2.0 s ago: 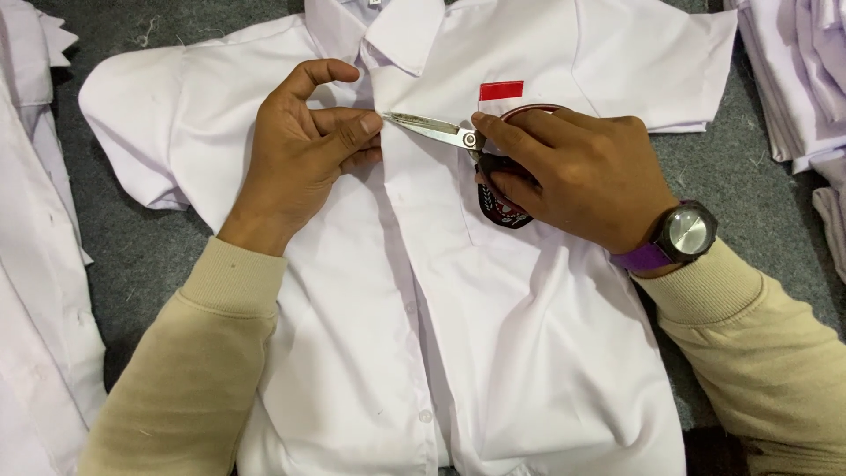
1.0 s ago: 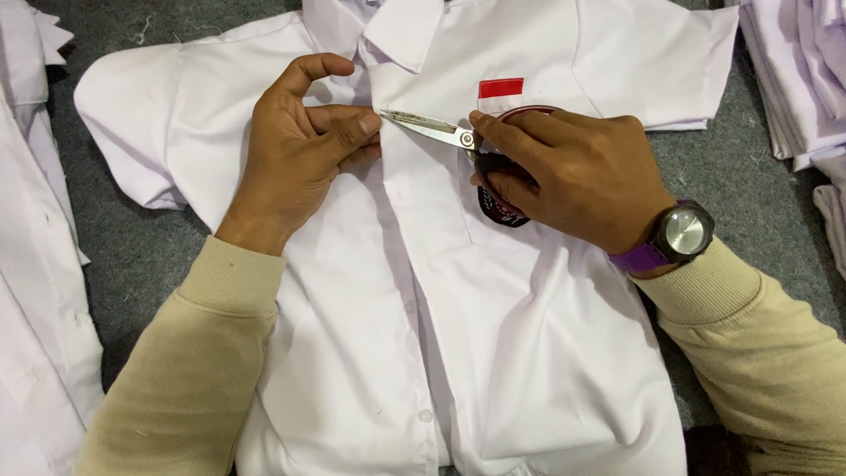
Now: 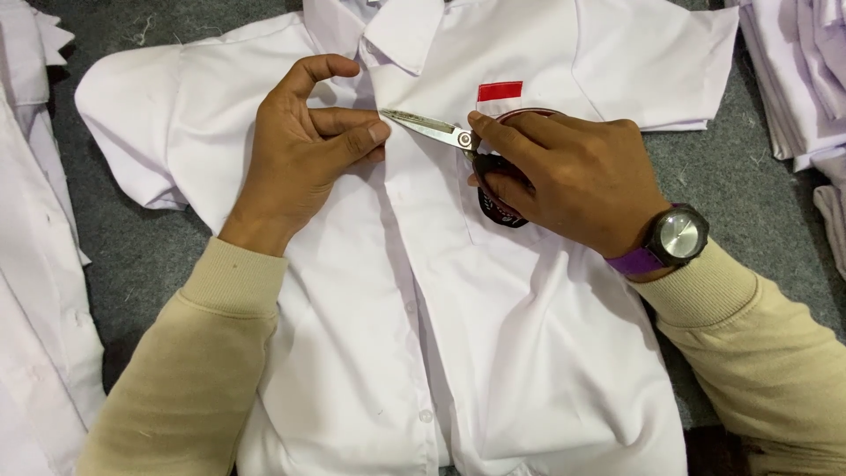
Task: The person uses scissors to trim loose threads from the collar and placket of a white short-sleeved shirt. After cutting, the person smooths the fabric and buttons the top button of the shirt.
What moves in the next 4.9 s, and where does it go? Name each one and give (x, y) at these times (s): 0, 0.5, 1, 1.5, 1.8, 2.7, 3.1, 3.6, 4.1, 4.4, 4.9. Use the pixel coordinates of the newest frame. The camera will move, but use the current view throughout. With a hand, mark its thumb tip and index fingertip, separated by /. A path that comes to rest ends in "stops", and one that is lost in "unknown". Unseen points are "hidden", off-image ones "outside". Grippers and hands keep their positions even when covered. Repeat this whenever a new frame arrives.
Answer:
red-handled scissors: (475, 144) (475, 142) (492, 147) (487, 177) (487, 178) (487, 178) (489, 179) (491, 177) (492, 176) (489, 180) (496, 180)
left hand: (385, 125)/(357, 76) (385, 126)/(357, 78) (384, 128)/(360, 81) (387, 115)/(359, 76) (387, 116)/(355, 73) (390, 119)/(356, 76) (389, 122)/(359, 86) (392, 123)/(362, 85) (393, 124)/(366, 81) (392, 124)/(368, 88) (396, 129)/(374, 84)
right hand: (483, 167)/(475, 119) (482, 165)/(477, 118) (503, 177)/(493, 124) (484, 192)/(465, 190) (483, 192)/(465, 191) (484, 189)/(470, 197) (487, 189)/(470, 197) (494, 182)/(470, 199) (494, 180)/(468, 197) (494, 190)/(461, 194) (507, 174)/(467, 197)

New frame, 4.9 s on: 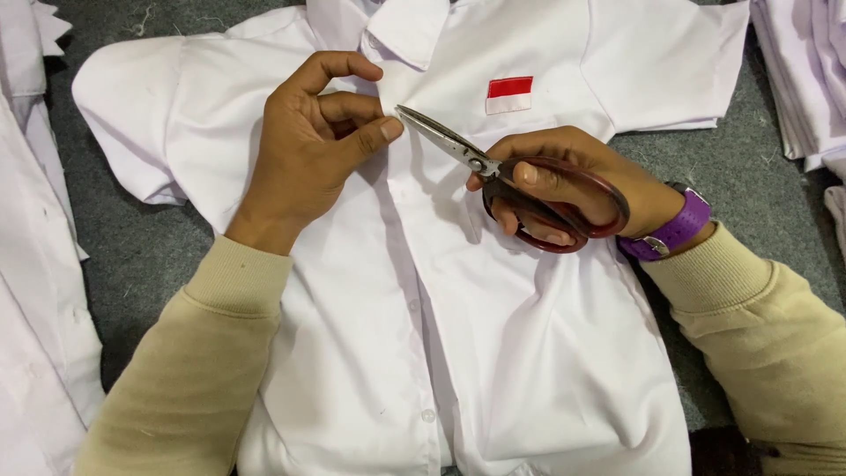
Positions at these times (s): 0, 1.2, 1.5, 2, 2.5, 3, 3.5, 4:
red-handled scissors: (502, 177) (489, 189) (487, 189) (477, 198) stops
left hand: (400, 124)/(378, 78) (398, 125)/(364, 68) (399, 127)/(363, 68) (401, 126)/(385, 83) (397, 123)/(395, 111) (405, 129)/(401, 108) (406, 131)/(401, 114) (407, 133)/(405, 119)
right hand: (514, 172)/(472, 194) (496, 166)/(460, 224) (497, 167)/(454, 224) (467, 198)/(455, 232) (463, 208)/(453, 230) (467, 190)/(451, 227) (457, 198)/(458, 232) (479, 186)/(449, 225)

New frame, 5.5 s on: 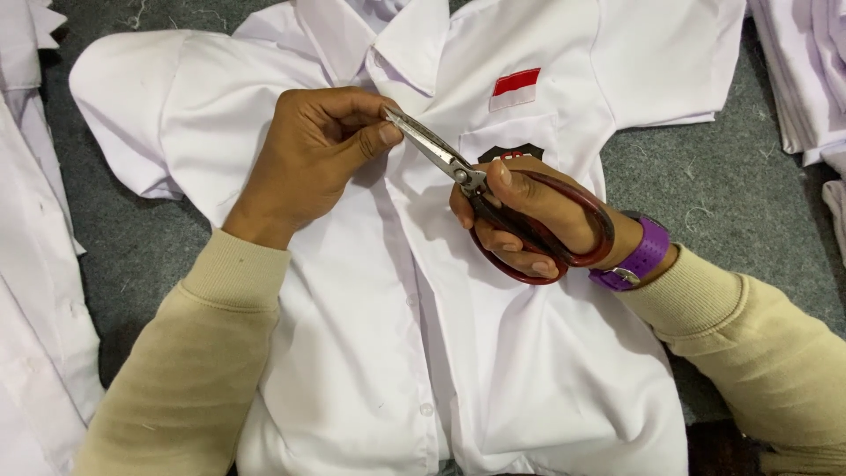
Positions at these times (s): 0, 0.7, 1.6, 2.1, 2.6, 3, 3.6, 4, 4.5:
red-handled scissors: (486, 192) (522, 135) (495, 146) (504, 141) (497, 139) (498, 135) (495, 141) (492, 144) (487, 149)
left hand: (404, 132)/(405, 123) (404, 126)/(400, 98) (397, 142)/(400, 141) (401, 135)/(383, 108) (404, 135)/(358, 79) (402, 136)/(360, 76) (400, 127)/(368, 60) (400, 125)/(365, 61) (402, 128)/(366, 69)
right hand: (492, 167)/(468, 231) (503, 162)/(499, 160) (490, 178)/(499, 129) (513, 158)/(506, 114) (510, 148)/(501, 113) (507, 141)/(503, 104) (490, 152)/(499, 114) (479, 164)/(500, 120) (472, 172)/(489, 121)

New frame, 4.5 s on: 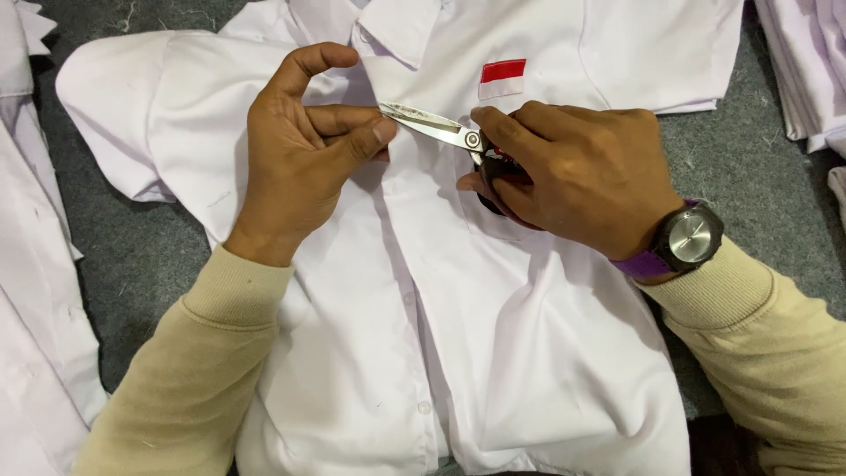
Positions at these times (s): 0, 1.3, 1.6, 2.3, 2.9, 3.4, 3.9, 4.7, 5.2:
left hand: (393, 125)/(354, 65) (395, 125)/(355, 60) (395, 124)/(354, 58) (396, 126)/(355, 74) (395, 123)/(352, 77) (394, 122)/(353, 78) (385, 115)/(355, 81) (381, 117)/(386, 120) (373, 99)/(377, 96)
right hand: (466, 168)/(482, 116) (451, 172)/(491, 125) (455, 171)/(494, 126) (456, 172)/(487, 134) (456, 171)/(485, 126) (455, 171)/(491, 135) (449, 186)/(484, 129) (461, 177)/(491, 118) (504, 132)/(493, 97)

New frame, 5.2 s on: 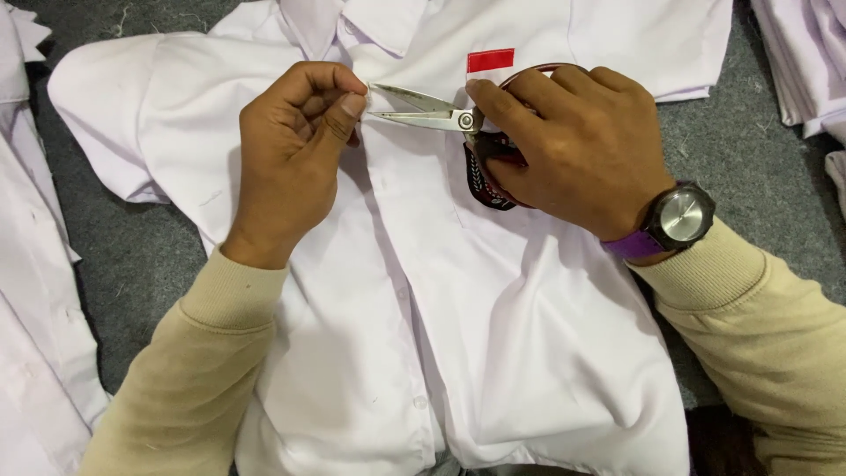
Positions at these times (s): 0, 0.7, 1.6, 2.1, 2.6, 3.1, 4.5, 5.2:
red-handled scissors: (476, 123) (471, 128) hidden hidden (453, 114) (458, 114) (462, 123) outside
left hand: (359, 96)/(363, 92) (372, 88)/(370, 90) (328, 63)/(323, 63) unknown
right hand: (493, 126)/(479, 91) (472, 122)/(459, 82) (456, 124)/(468, 72) (476, 106)/(495, 56) (461, 138)/(475, 89) (463, 144)/(473, 95) (457, 149)/(473, 99) (635, 55)/outside

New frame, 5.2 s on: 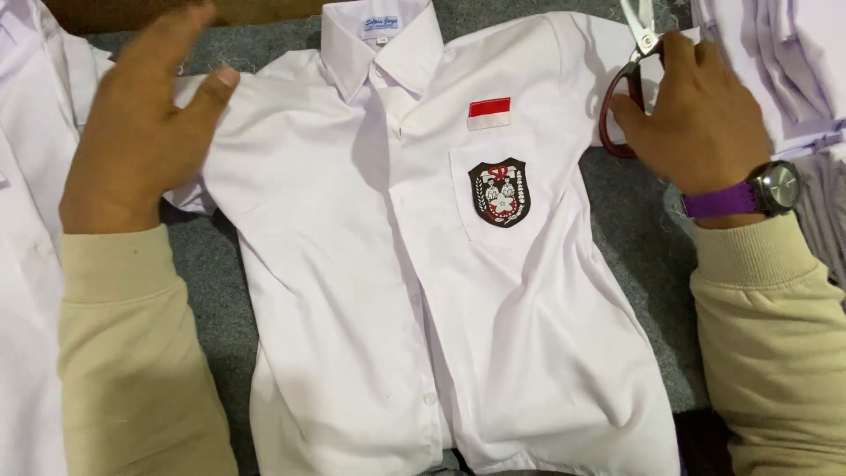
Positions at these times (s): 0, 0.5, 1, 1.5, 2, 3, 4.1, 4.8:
red-handled scissors: (644, 56) (700, 76) outside outside (698, 145) (796, 261) stops
left hand: (209, 76)/(188, 24) (310, 107)/(292, 55) (412, 223)/(409, 110) (400, 212)/(409, 132) (396, 212)/(404, 124) (387, 211)/(402, 138) (333, 83)/(369, 32) (326, 87)/(322, 78)
right hand: (619, 97)/(666, 53) (653, 77)/(677, 71) (533, 114)/(528, 105) (613, 12)/(604, 30) (629, 67)/(646, 5) (542, 105)/(530, 81) (537, 21)/outside (376, 68)/(375, 57)

